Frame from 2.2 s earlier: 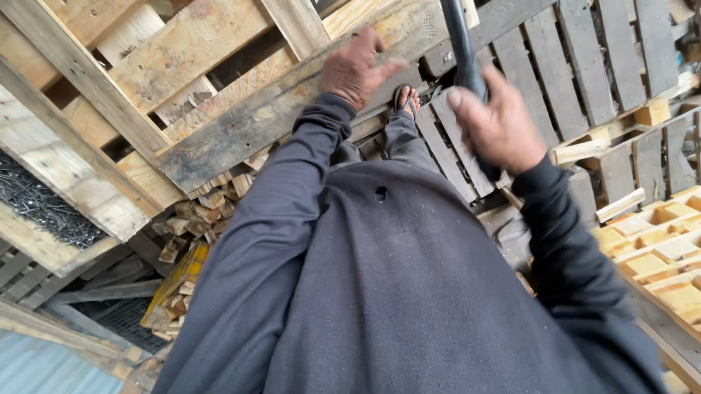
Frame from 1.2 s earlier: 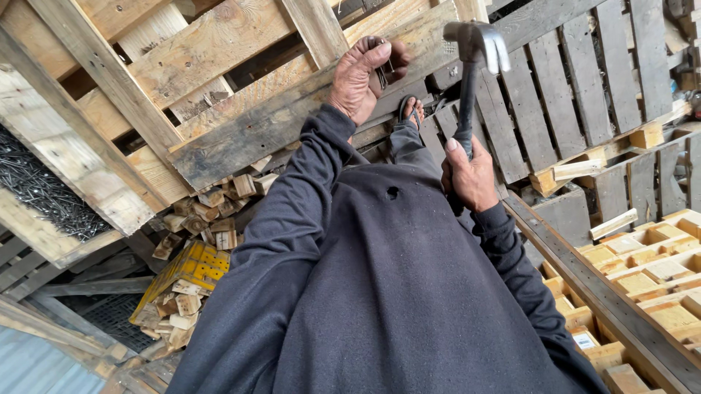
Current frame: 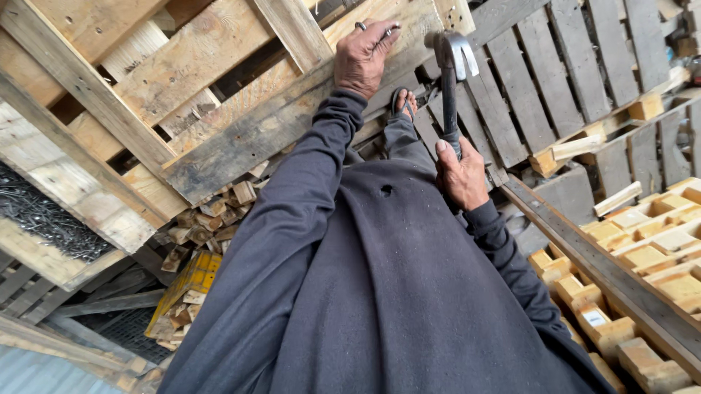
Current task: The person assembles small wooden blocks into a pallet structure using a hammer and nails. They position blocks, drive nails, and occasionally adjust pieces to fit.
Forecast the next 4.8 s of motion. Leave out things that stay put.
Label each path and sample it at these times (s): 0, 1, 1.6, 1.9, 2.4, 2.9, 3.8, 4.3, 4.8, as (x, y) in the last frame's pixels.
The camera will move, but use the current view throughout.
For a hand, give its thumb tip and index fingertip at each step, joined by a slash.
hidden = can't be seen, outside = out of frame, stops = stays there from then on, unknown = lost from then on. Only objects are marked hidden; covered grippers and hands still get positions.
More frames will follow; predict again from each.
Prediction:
claw hammer with black grip: (450, 96) (531, 26) outside (487, 89) (516, 80) (441, 18) hidden hidden hidden
weathered grey wooden plank: (301, 112) (301, 112) (301, 112) (301, 112) (301, 112) (301, 112) (300, 91) (313, 96) (312, 101)
small bunch of steel nails: (383, 36) (344, 8) (357, 11) (358, 11) (345, 2) hidden hidden hidden hidden
left hand: (397, 31)/(395, 20) outside (363, 5)/(359, 4) (362, 5)/(361, 3) outside outside (231, 161)/(189, 150) (285, 130)/(259, 127) (285, 139)/(250, 128)
right hand: (441, 142)/(443, 154) (499, 117)/(492, 128) outside (499, 117)/(490, 123) (487, 131)/(490, 127) (455, 70)/(462, 78) (381, 135)/(370, 109) (324, 107)/(332, 82) (319, 111)/(316, 92)

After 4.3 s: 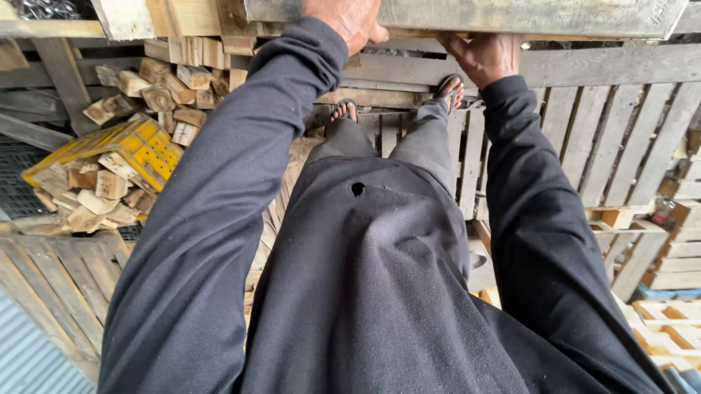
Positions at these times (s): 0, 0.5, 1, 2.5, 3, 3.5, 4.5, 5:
claw hammer with black grip: hidden hidden hidden outside (653, 27) (508, 129) (529, 93) (509, 96)
weathered grey wooden plank: (455, 13) (465, 13) (464, 22) (462, 1) stops
small bunch of steel nails: hidden hidden hidden (450, 97) outside hidden hidden hidden
left hand: (389, 34)/(361, 11) (390, 41)/outside (418, 48)/(394, 17) (435, 70)/(445, 80) outside outside unknown
right hand: (440, 39)/(461, 19) (438, 38)/(443, 16) (447, 36)/(445, 30) outside (621, 56)/(630, 46) (466, 178)/(460, 181) (489, 153)/(480, 159) (482, 157)/(475, 161)

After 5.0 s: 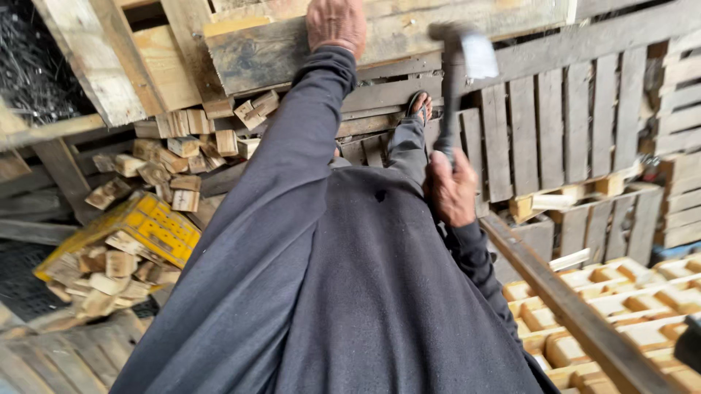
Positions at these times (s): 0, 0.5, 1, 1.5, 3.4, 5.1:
claw hammer with black grip: (451, 96) (674, 212) outside (467, 6) hidden (494, 26)
small bunch of steel nails: hidden hidden hidden hidden outside (342, 16)
right hand: (444, 153)/(440, 158) (634, 241)/(609, 187) (479, 20)/(481, 47) (480, 13)/(488, 48) (640, 128)/(611, 108) (474, 100)/(465, 103)

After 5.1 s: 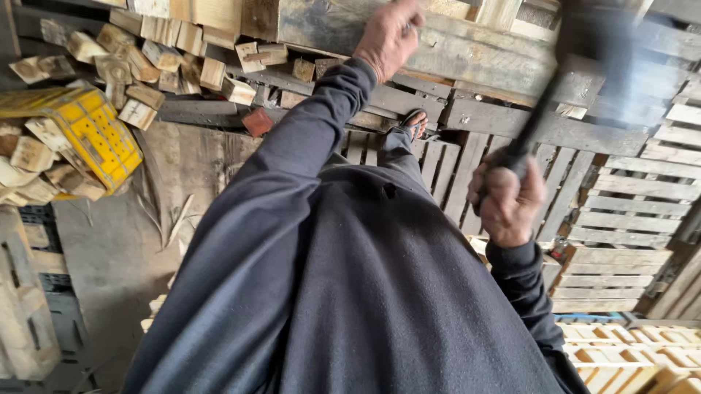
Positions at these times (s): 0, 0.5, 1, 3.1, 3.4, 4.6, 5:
claw hammer with black grip: (542, 109) (680, 133) outside outside outside hidden hidden
weathered grey wooden plank: (444, 49) (444, 49) (444, 49) (444, 49) (444, 49) (426, 14) (417, 26)
left hand: (413, 16)/(422, 5) outside outside unknown
right hand: (499, 160)/(490, 158) (618, 163)/(579, 141) outside/(679, 140) (568, 54)/(542, 71) (541, 52)/(538, 69) (358, 46)/(364, 42) (360, 62)/(352, 43)

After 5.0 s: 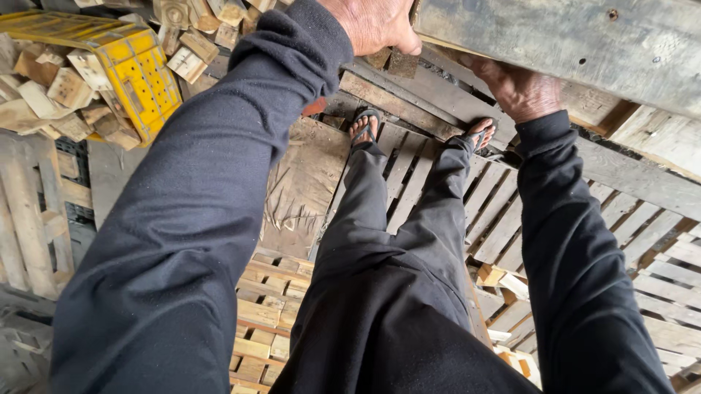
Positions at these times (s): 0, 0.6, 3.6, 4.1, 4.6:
weathered grey wooden plank: (613, 44) (630, 65) (664, 132) (642, 103) outside
left hand: (410, 45)/(394, 17) (425, 45)/(401, 8) outside/(416, 5) (423, 6)/(403, 6) (331, 61)/(347, 55)
right hand: (474, 67)/(471, 41) (469, 55)/(470, 34) (452, 52)/(476, 31) (443, 48)/(464, 24) (686, 99)/(686, 75)

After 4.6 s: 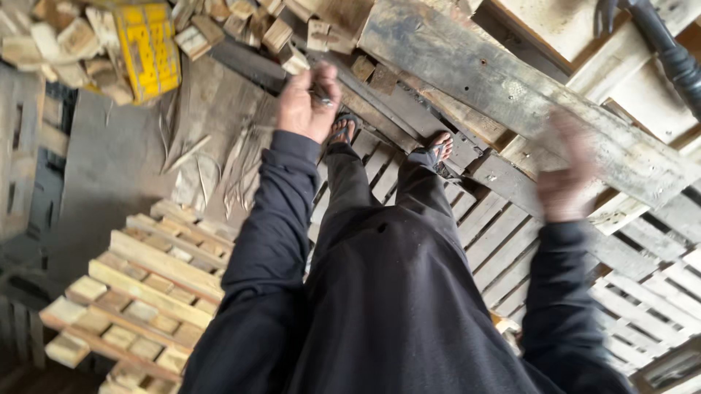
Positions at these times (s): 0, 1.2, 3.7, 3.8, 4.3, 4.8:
claw hammer with black grip: (660, 38) (443, 146) (433, 139) (434, 137) (470, 156) (442, 165)
small bunch of steel nails: (321, 95) (392, 58) hidden hidden hidden hidden
left hand: (308, 62)/(320, 60) (393, 46)/(394, 55) unknown
right hand: (547, 139)/(549, 122) (408, 197)/(412, 195) (411, 178)/(410, 183) (415, 182)/(413, 189) (450, 184)/(455, 165) (454, 177)/(474, 166)

